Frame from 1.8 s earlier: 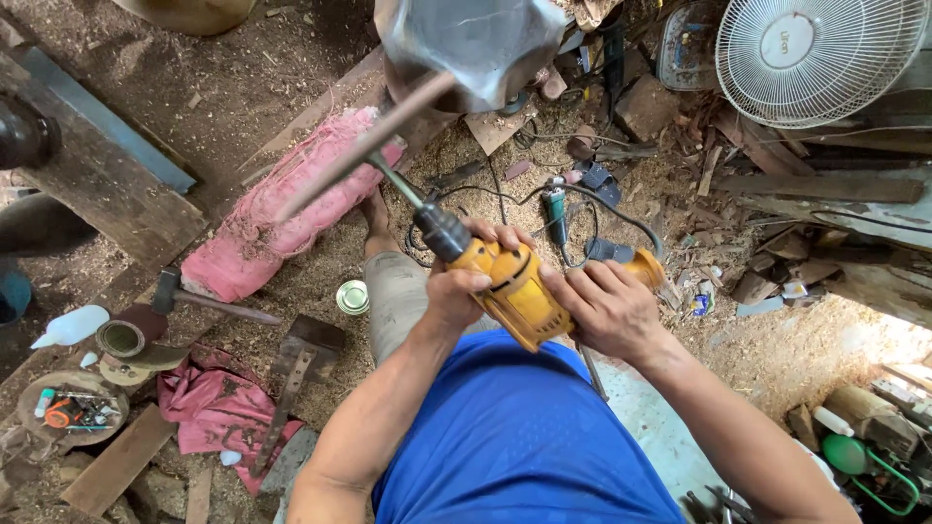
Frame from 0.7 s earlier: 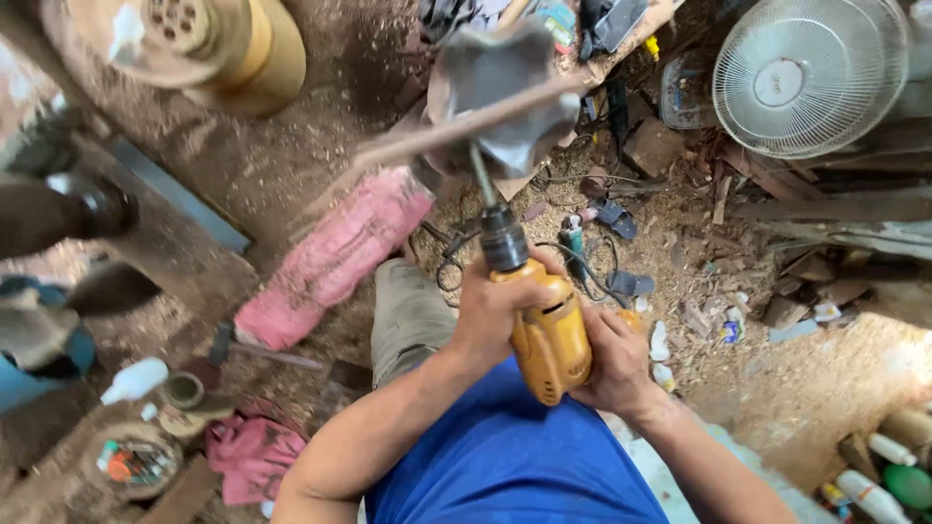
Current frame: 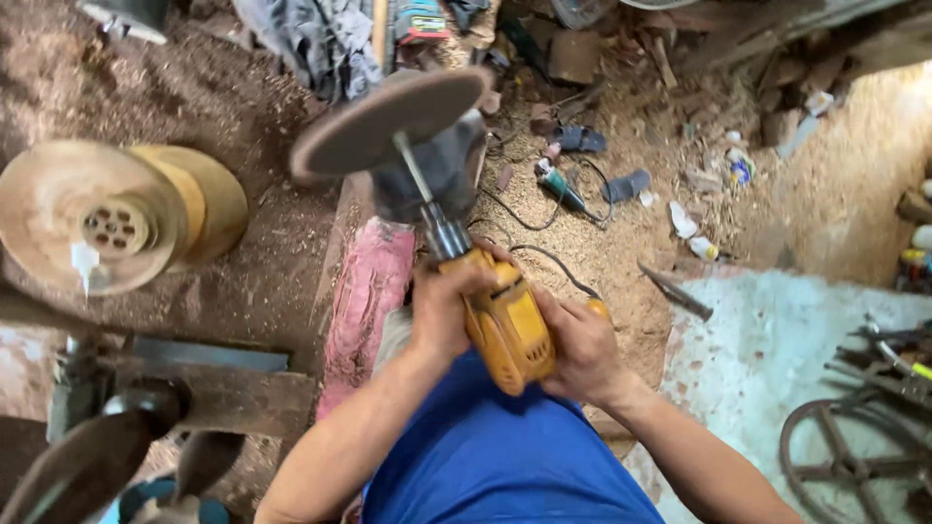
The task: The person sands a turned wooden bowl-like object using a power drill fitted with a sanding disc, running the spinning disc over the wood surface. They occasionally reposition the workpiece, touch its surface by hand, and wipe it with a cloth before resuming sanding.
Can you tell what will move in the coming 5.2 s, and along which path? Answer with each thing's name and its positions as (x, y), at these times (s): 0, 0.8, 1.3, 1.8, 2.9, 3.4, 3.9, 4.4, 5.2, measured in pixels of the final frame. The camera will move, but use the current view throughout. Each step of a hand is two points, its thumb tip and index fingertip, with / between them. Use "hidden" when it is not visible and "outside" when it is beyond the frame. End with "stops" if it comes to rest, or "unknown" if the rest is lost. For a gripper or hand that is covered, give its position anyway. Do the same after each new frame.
yellow power drill with sanding disc: (492, 300) (529, 348) (262, 408) (282, 433) (441, 321) (462, 313) (476, 327) (512, 330) (446, 326)
dark wooden vase with fluted top: (427, 163) (427, 163) (343, 173) (333, 189) (358, 153) stops
left hand: (483, 274)/(490, 251) (523, 332)/(520, 298) (249, 410)/(229, 384) (250, 432)/(246, 415) (424, 324)/(408, 283) (450, 323)/(441, 281) (456, 334)/(446, 292) (488, 328)/(497, 284) (421, 334)/(417, 293)
right hand: (526, 355)/(535, 283) (544, 396)/(569, 329) (392, 107)/(419, 126) (364, 124)/(382, 121) (500, 336)/(477, 284) (522, 307)/(494, 279) (549, 320)/(510, 289) (594, 360)/(555, 294) (520, 325)/(481, 295)

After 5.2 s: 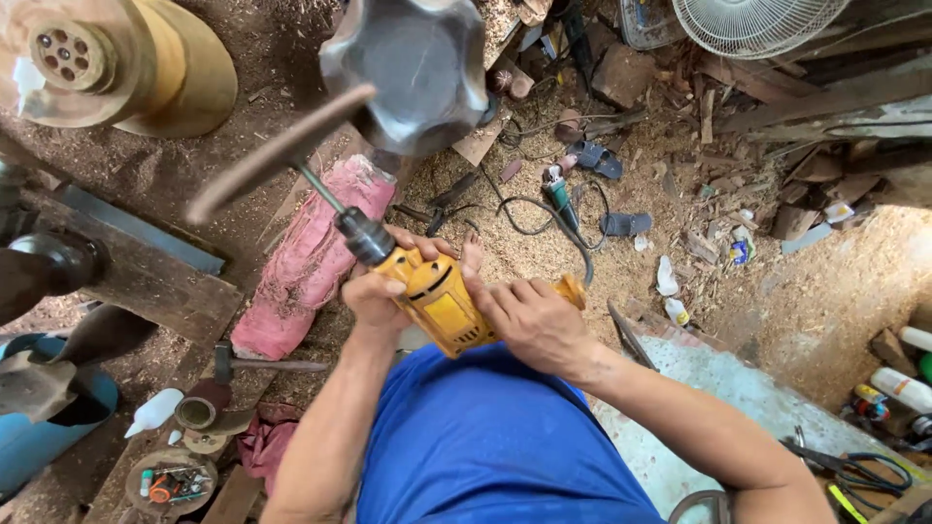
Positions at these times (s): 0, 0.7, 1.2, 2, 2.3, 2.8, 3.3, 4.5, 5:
yellow power drill with sanding disc: (425, 288) (428, 287) (415, 291) (428, 305) (453, 316) (432, 289) (465, 315) (421, 296) (429, 274)
left hand: (397, 286)/(409, 244) (402, 285)/(414, 242) (383, 281)/(401, 241) (395, 291)/(420, 254) (418, 297)/(442, 256) (397, 270)/(422, 231) (429, 297)/(455, 254) (386, 287)/(406, 244) (391, 255)/(417, 212)
right hand: (496, 315)/(472, 271) (505, 313)/(462, 276) (498, 328)/(447, 279) (531, 368)/(462, 291) (548, 381)/(490, 307) (525, 347)/(467, 276) (558, 388)/(509, 308) (521, 356)/(449, 286) (511, 354)/(477, 270)

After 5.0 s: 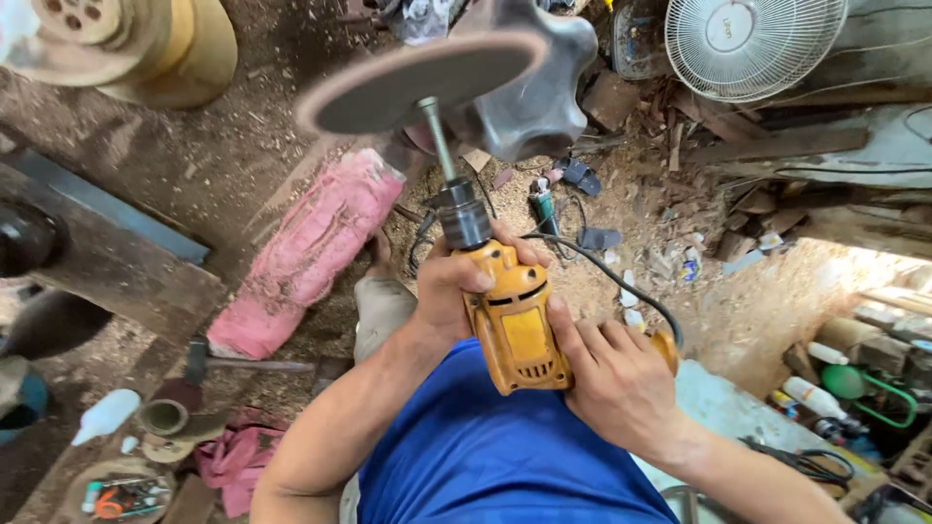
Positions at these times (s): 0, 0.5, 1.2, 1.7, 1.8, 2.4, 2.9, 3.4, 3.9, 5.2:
yellow power drill with sanding disc: (508, 298) (535, 290) (511, 305) (513, 315) (511, 320) (522, 347) (528, 342) (361, 336) (294, 310) (354, 291)
dark wooden vase with fluted top: (521, 96) (521, 96) (521, 96) (521, 96) (521, 96) (521, 96) (521, 96) (521, 96) (475, 69) (516, 99)
left hand: (480, 280)/(506, 236) (524, 269)/(543, 229) (474, 292)/(504, 251) (472, 303)/(496, 264) (471, 305)/(492, 266) (482, 337)/(506, 297) (490, 325)/(509, 291) (326, 339)/(335, 306) (255, 307)/(264, 281) (321, 280)/(327, 253)
right hand: (576, 377)/(560, 297) (568, 355)/(587, 287) (574, 356)/(549, 308) (577, 358)/(541, 317) (578, 361)/(541, 321) (595, 394)/(556, 356) (592, 383)/(558, 342) (581, 75)/(573, 102) (523, 63)/(545, 52) (600, 27)/(596, 48)

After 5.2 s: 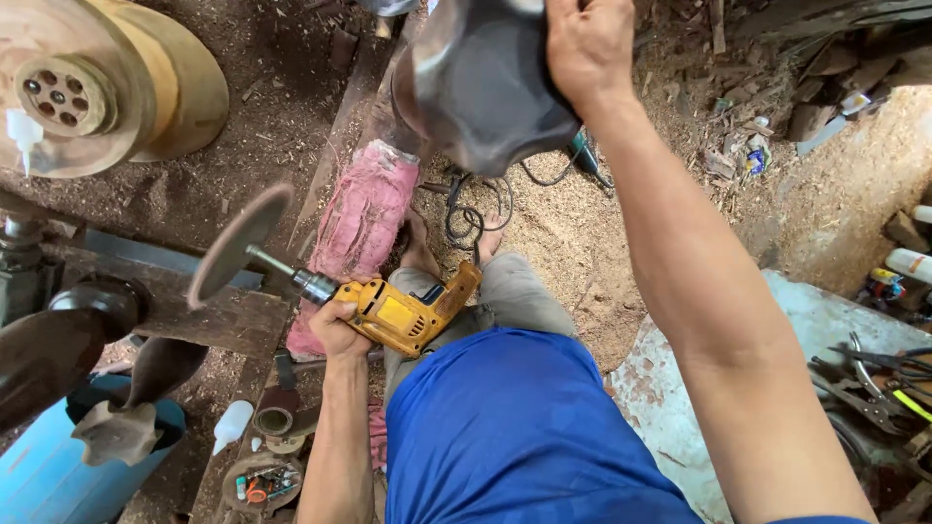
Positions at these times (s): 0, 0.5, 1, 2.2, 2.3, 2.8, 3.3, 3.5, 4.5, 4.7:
yellow power drill with sanding disc: (379, 310) (394, 316) (413, 309) (499, 269) (504, 281) (490, 294) (506, 302) (524, 312) (558, 323) (526, 308)
left hand: (346, 308)/(346, 281) (366, 315)/(363, 289) (384, 313)/(378, 282) (487, 258)/(484, 200) (487, 278)/(487, 220) (457, 285)/(463, 246) (466, 297)/(478, 250) (485, 311)/(498, 263) (521, 329)/(534, 274) (484, 307)/(495, 256)

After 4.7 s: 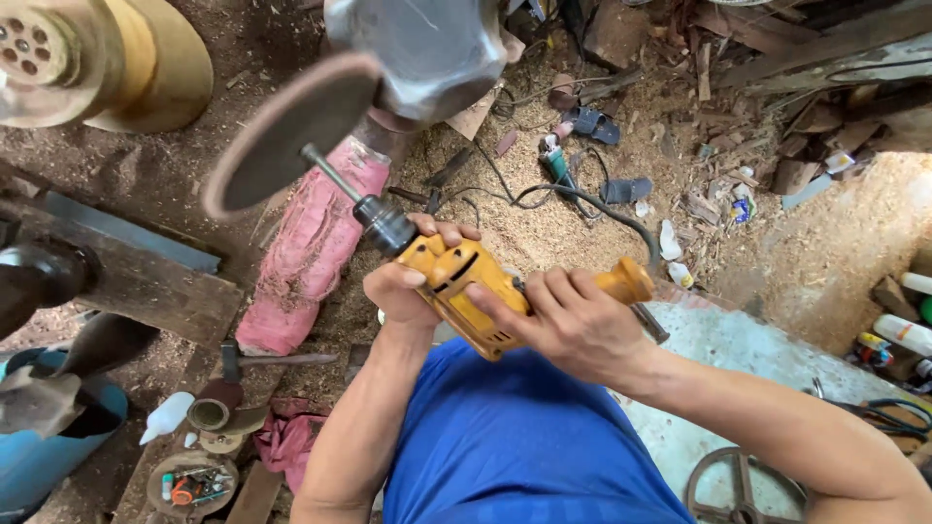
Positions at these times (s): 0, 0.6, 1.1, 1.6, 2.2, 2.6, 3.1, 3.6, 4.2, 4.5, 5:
yellow power drill with sanding disc: (456, 282) (466, 270) (540, 264) (384, 264) (263, 314) (283, 291) (317, 283) (356, 299) (389, 271) (404, 279) (412, 278)
dark wooden vase with fluted top: (419, 52) (419, 52) (419, 52) (419, 52) (406, 98) (407, 85) (389, 88) (391, 71) (394, 50) stops
left hand: (416, 280)/(432, 230) (442, 239)/(457, 198) (539, 211)/(541, 187) (352, 233)/(359, 182) (221, 299)/(231, 285) (247, 275)/(254, 268) (288, 267)/(286, 245) (321, 288)/(317, 256) (344, 252)/(346, 188) (358, 263)/(364, 193) (373, 270)/(385, 217)
right hand: (525, 311)/(475, 281) (508, 328)/(498, 265) (543, 320)/(583, 254) (448, 306)/(439, 236) outside/(470, 23) outside/(429, 6) outside unknown

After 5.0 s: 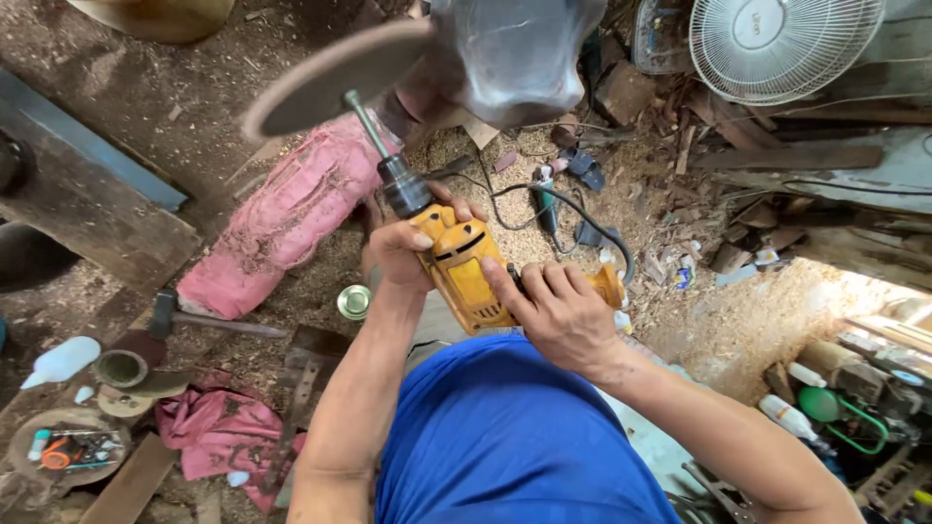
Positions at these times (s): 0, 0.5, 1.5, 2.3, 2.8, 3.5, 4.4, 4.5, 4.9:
yellow power drill with sanding disc: (459, 259) (467, 279) (518, 308) (495, 277) (501, 278) (464, 266) (470, 245) (471, 251) (473, 283)
left hand: (421, 241)/(446, 194) (433, 265)/(458, 218) (485, 303)/(511, 251) (485, 287)/(491, 246) (488, 284)/(496, 245) (432, 239)/(446, 204) (444, 219)/(462, 178) (442, 226)/(462, 184) (437, 247)/(463, 202)
right hand: (519, 297)/(489, 256) (530, 318)/(498, 279) (572, 349)/(548, 312) (534, 293)/(533, 261) (538, 289)/(536, 270) (533, 320)/(530, 280) (537, 298)/(538, 260) (535, 304)/(536, 265) (554, 356)/(545, 307)

